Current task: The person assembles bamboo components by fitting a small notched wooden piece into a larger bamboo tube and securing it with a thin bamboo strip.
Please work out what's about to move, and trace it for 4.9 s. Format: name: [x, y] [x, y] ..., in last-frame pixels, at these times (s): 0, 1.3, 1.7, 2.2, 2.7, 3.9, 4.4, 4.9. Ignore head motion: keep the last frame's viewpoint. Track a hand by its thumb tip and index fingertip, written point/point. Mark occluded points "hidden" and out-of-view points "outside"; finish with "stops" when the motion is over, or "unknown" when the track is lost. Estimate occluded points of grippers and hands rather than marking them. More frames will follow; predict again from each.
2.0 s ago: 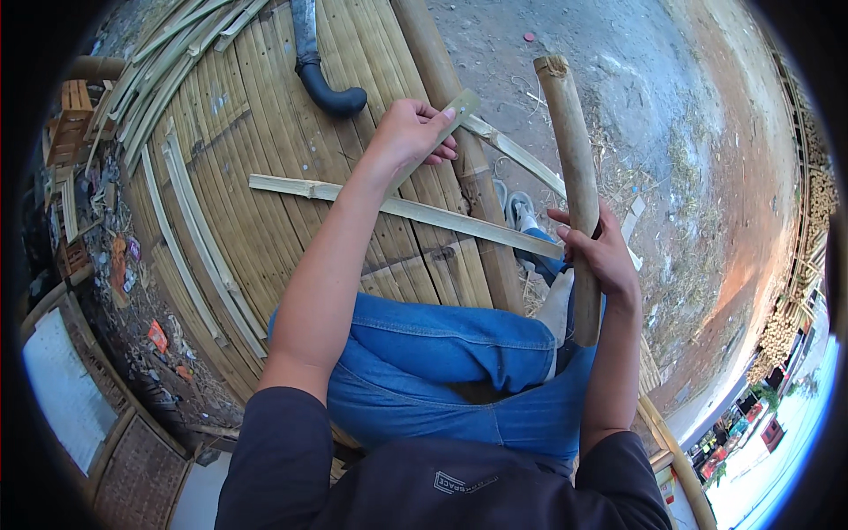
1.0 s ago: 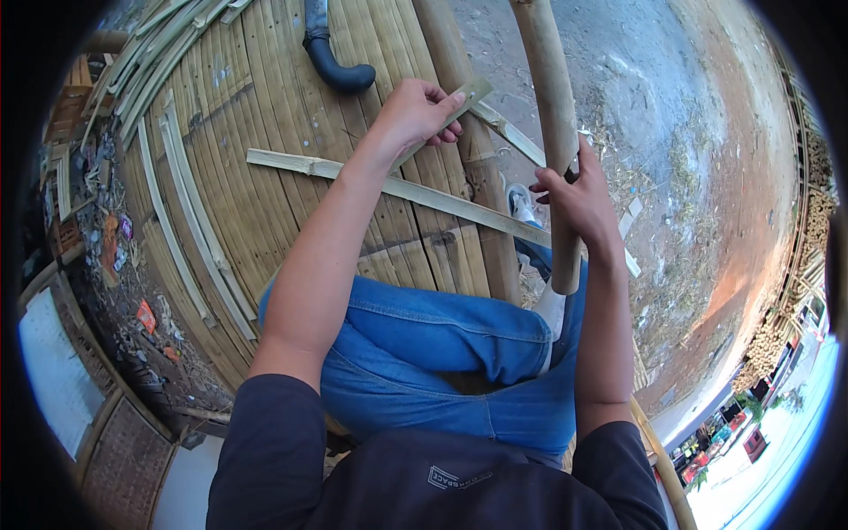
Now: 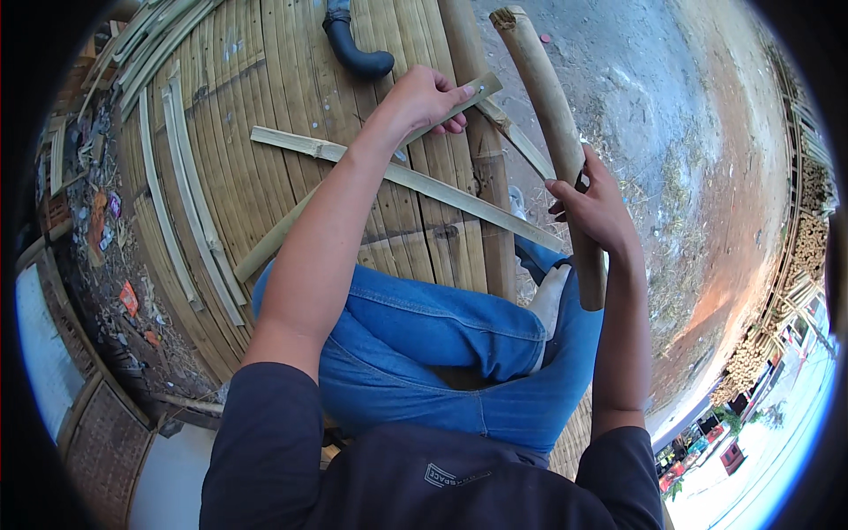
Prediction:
thick bamboo tube with notch hole: [564, 148] [551, 133] [528, 141] [542, 129] [519, 134] [527, 132] [545, 122] [577, 121]
wide greenish bamboo strip: [307, 203] [318, 196] [320, 200] [324, 189] [325, 193] [329, 187] [341, 186] [341, 186]
right hand: [548, 182]/[561, 150] [529, 165]/[561, 145] [516, 176]/[542, 155] [524, 166]/[557, 144] [514, 172]/[540, 153] [521, 165]/[547, 144] [531, 155]/[562, 136] [547, 146]/[583, 131]

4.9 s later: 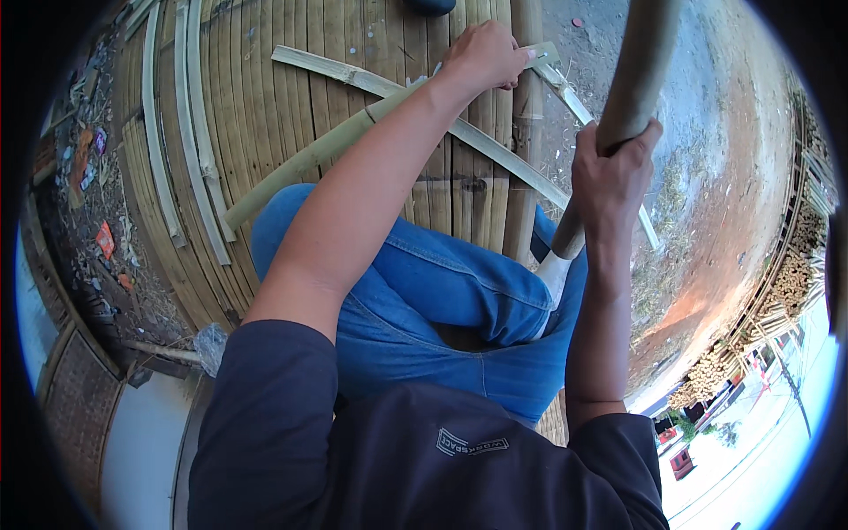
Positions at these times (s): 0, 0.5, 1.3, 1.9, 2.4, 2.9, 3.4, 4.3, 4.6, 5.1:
thick bamboo tube with notch hole: [627, 109] [573, 106] [589, 107] [580, 108] [656, 119] [576, 114] [643, 112] [571, 113] [647, 86] [595, 96]
right hand: [595, 124]/[628, 119] [555, 135]/[586, 125] [576, 139]/[606, 128] [575, 130]/[607, 123] [602, 128]/[632, 132] [572, 142]/[601, 130] [594, 124]/[628, 127] [572, 142]/[604, 123] [616, 94]/[631, 84] [576, 107]/[579, 105]

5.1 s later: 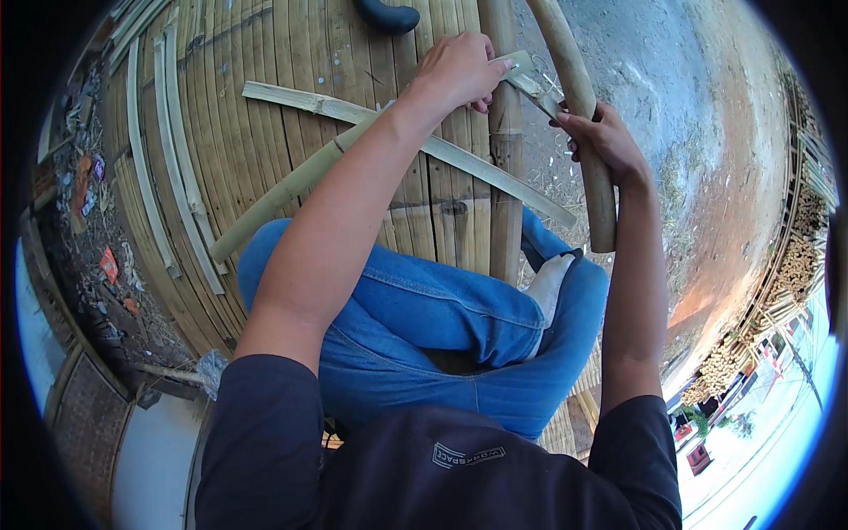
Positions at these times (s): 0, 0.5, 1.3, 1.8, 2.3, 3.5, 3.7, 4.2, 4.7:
thick bamboo tube with notch hole: [579, 101] [581, 104] [560, 105] [561, 110] [572, 102] [239, 56] [234, 59] [222, 115] [222, 115]
wide greenish bamboo strip: [338, 146] [336, 146] [341, 142] [342, 139] [343, 146] [365, 133] stops
pale bamboo strip: [546, 102] [546, 102] [523, 86] [526, 89] [531, 89] [575, 132] [574, 132] [637, 217] [571, 134]
left hand: [513, 67]/[491, 72] [506, 66]/[488, 82] [512, 62]/[492, 73] [513, 63]/[495, 71] [518, 61]/[487, 61] [250, 60]/[223, 52] [242, 76]/[217, 69] [505, 54]/[483, 54] [510, 52]/[486, 56]
right hand: [559, 115]/[563, 112] [561, 117]/[561, 114] [516, 64]/[522, 81] [524, 63]/[524, 80] [535, 62]/[530, 76] [521, 53]/[526, 86] [515, 51]/[516, 92] stops

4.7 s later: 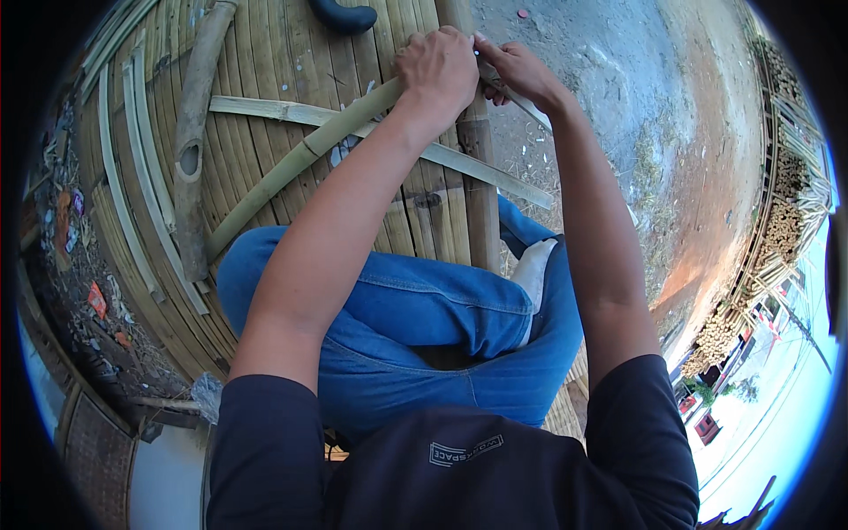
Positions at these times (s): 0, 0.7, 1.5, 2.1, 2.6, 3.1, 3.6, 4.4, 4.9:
wide greenish bamboo strip: [329, 134] [324, 128] [287, 158] [342, 424] [386, 517] [407, 514] [420, 512] [412, 501] [412, 486]
pale bamboo strip: [538, 115] [606, 192] [587, 141] [596, 360] [622, 468] [608, 476] [606, 467] [598, 459] [590, 446]
left hand: [469, 41]/[446, 48] [467, 39]/[448, 47] [516, 24]/[495, 25] [570, 380]/[597, 364] [501, 494]/[521, 511] [501, 500]/[513, 514] [504, 495]/[515, 508] [499, 483]/[511, 498] [500, 473]/[511, 486]
right hand: [473, 38]/[475, 77] [475, 38]/[477, 78] [534, 34]/[532, 78] [611, 398]/[596, 327] [506, 508]/[529, 470] [502, 508]/[521, 489] [502, 506]/[526, 484] [499, 499]/[518, 475] [513, 490]/[515, 464]

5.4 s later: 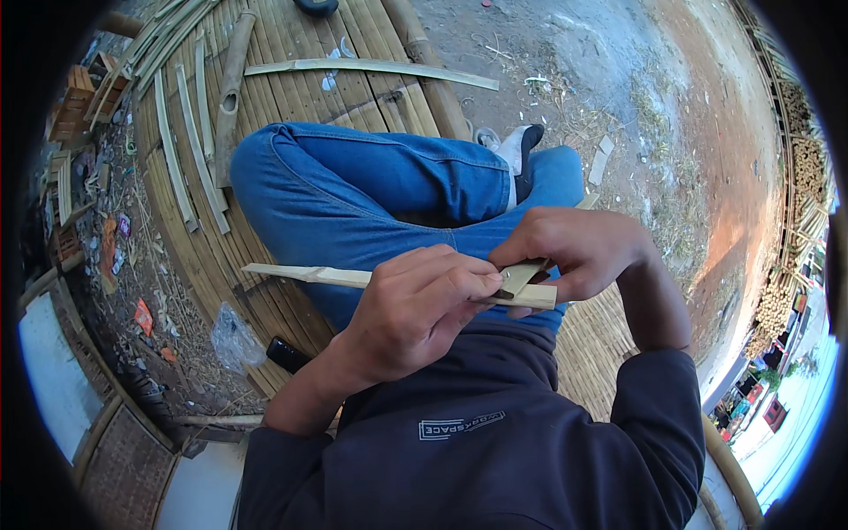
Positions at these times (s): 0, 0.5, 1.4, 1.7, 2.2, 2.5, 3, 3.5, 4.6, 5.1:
wide greenish bamboo strip: [355, 278] [362, 277] [375, 266] [370, 265] [369, 257] [395, 223] [290, 268] [250, 349] [223, 51] [209, 114]
pale bamboo strip: [523, 273] [524, 274] [541, 249] [548, 239] [549, 220] [533, 163] [543, 180] [605, 297] outside [398, 25]
left hand: [483, 302]/[488, 288] [486, 300]/[491, 288] [496, 283]/[503, 263] [503, 274]/[502, 254] [498, 260]/[493, 241] [443, 216]/[429, 199] [449, 232]/[426, 223] [484, 318]/[468, 311] outside [363, 75]/[348, 48]
right hand: [516, 321]/[511, 296] [515, 322]/[517, 299] [535, 308]/[520, 250] [539, 280]/[535, 226] [533, 236]/[555, 181] [512, 339]/[515, 318] [493, 330]/[501, 307] [472, 331]/[476, 311] [593, 200]/[556, 188] [584, 186]/[542, 172]

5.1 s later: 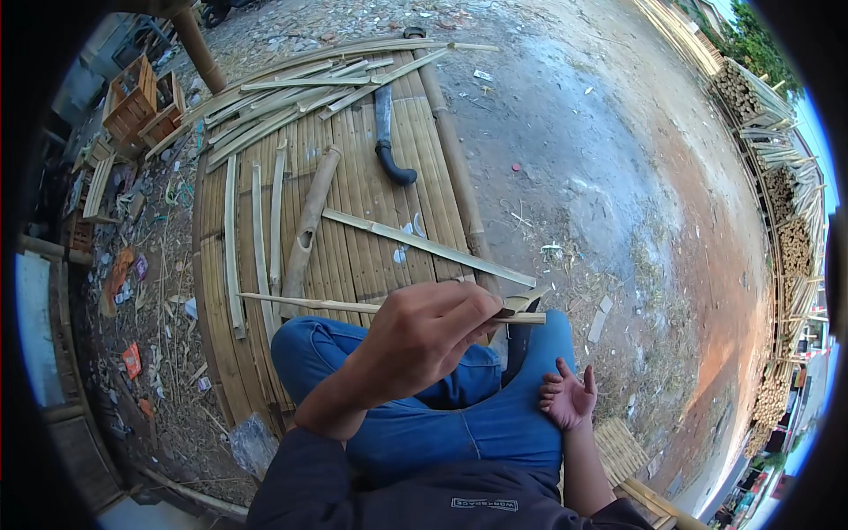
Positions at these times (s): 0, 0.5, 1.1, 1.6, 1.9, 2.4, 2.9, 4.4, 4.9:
wide greenish bamboo strip: [364, 307] [367, 301] [382, 308] [377, 314] [376, 312] [361, 303] [360, 299] [210, 233] [207, 229]
pale bamboo strip: [525, 299] [511, 287] [517, 286] [516, 292] [514, 291] [492, 279] [490, 268] [275, 192] [267, 193]
left hand: [493, 326]/[494, 310] [478, 304]/[478, 291] [488, 303]/[487, 287] [487, 315]/[484, 301] [495, 315]/[489, 297] [482, 299]/[473, 281] [484, 286]/[472, 269] [218, 259]/[201, 239] [212, 251]/[196, 236]

